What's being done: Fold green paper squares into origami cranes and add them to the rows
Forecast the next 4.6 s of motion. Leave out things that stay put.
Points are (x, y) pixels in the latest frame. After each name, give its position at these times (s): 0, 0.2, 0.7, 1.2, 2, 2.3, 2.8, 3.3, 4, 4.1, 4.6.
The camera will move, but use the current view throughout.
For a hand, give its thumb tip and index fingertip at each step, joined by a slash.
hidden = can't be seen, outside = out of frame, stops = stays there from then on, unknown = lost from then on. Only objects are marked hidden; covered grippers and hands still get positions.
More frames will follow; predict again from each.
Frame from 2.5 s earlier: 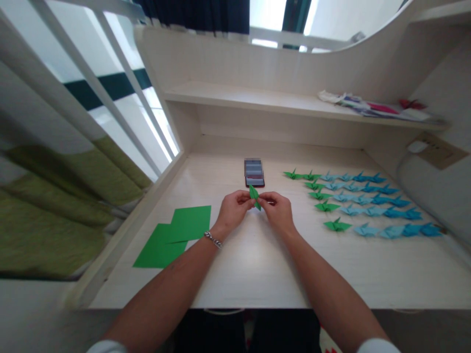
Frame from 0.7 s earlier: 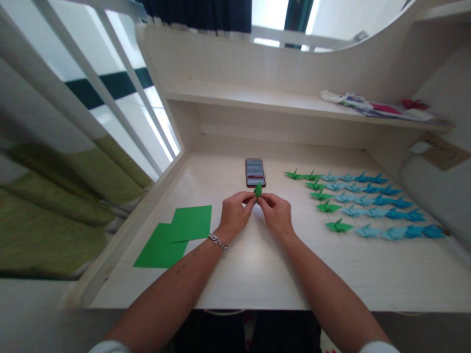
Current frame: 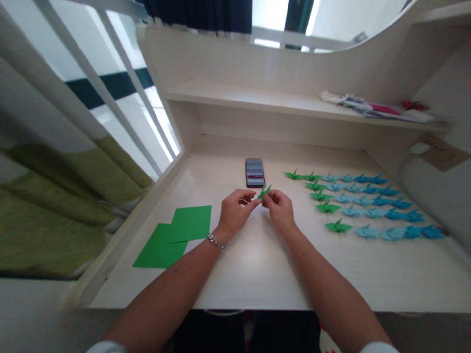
folded green origami paper: (263, 194) (263, 194) (262, 194) (259, 197) (259, 197) (259, 198) (259, 200) (258, 201) (260, 207) stops
left hand: (259, 201)/(256, 195) (259, 200)/(261, 199) (259, 200)/(261, 198) (258, 200)/(259, 197) (258, 199)/(260, 197) (258, 200)/(260, 195) (259, 201)/(258, 199) (260, 200)/(259, 202) (263, 204)/(261, 207) stops

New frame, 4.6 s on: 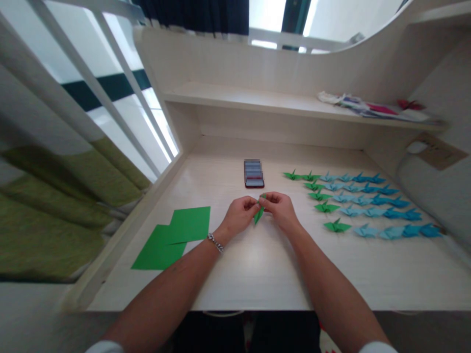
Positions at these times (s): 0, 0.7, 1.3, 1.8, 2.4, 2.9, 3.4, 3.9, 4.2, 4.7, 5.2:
folded green origami paper: (260, 210) (261, 212) (256, 206) (257, 198) (257, 201) (257, 199) (257, 200) (257, 201) stops
left hand: (262, 206)/(261, 209) (266, 210)/(263, 212) (260, 203)/(257, 203) (255, 201)/(251, 192) (258, 201)/(256, 200) (258, 203)/(252, 198) (258, 205)/(255, 200) stops
right hand: (260, 200)/(260, 199) (263, 198)/(264, 196) (256, 204)/(258, 209) (261, 200)/(262, 200) (258, 201)/(259, 199) (259, 199)/(262, 198) (258, 203)/(261, 199) stops

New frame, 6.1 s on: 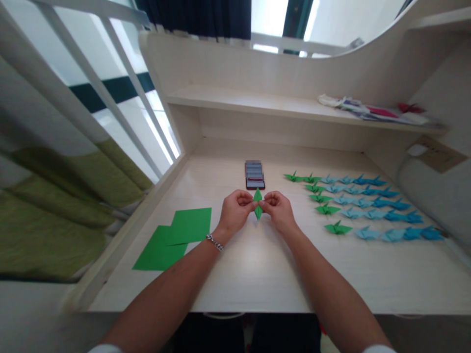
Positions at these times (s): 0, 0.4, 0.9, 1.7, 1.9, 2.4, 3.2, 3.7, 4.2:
left hand: (259, 204)/(251, 199) (257, 203)/(254, 199) (259, 207)/(257, 203) (257, 205)/(257, 203) (259, 208)/(256, 203) (259, 207)/(255, 202) (260, 206)/(259, 208) (254, 201)/(249, 195) (258, 204)/(256, 199)
right hand: (260, 203)/(265, 200) (257, 204)/(254, 198) (259, 205)/(258, 203) (260, 207)/(260, 204) (260, 208)/(260, 205) (259, 208)/(263, 205) (260, 201)/(260, 203) stops

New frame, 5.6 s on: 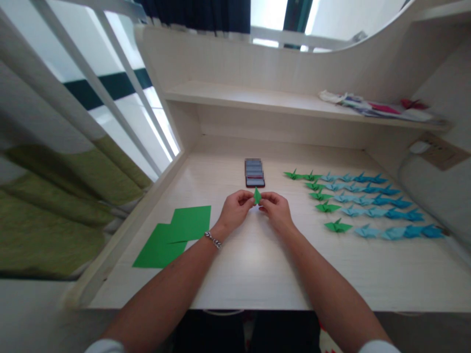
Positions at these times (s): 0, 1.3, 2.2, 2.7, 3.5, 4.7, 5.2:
folded green origami paper: (257, 197) (258, 201) (259, 207) (254, 206) (254, 198) (256, 199) (257, 203)

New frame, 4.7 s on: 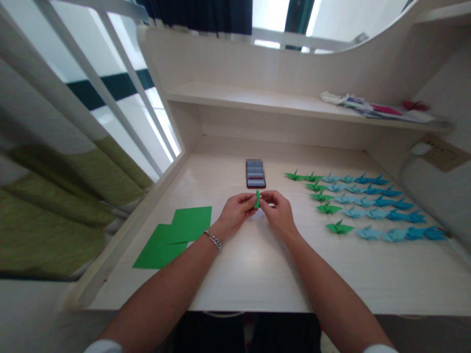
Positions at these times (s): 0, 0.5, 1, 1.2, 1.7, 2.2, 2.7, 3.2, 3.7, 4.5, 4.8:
folded green origami paper: (258, 200) (258, 204) (256, 207) (255, 210) (256, 205) (256, 203) (256, 202) (255, 201) (256, 202) (259, 207) (258, 206)
left hand: (258, 199)/(259, 198) (259, 202)/(260, 202) (258, 206)/(256, 209) (257, 209)/(257, 210) (258, 206)/(258, 203) (257, 204)/(256, 201) (259, 203)/(258, 201) (259, 201)/(256, 203) (258, 201)/(258, 197) (261, 203)/(258, 205) (259, 199)/(257, 204)
right hand: (260, 200)/(260, 195) (262, 201)/(260, 195) (259, 205)/(259, 199) (258, 208)/(260, 204) (261, 206)/(259, 205) (261, 204)/(256, 201) (261, 203)/(260, 200) (261, 201)/(261, 195) (260, 202)/(259, 206) stops

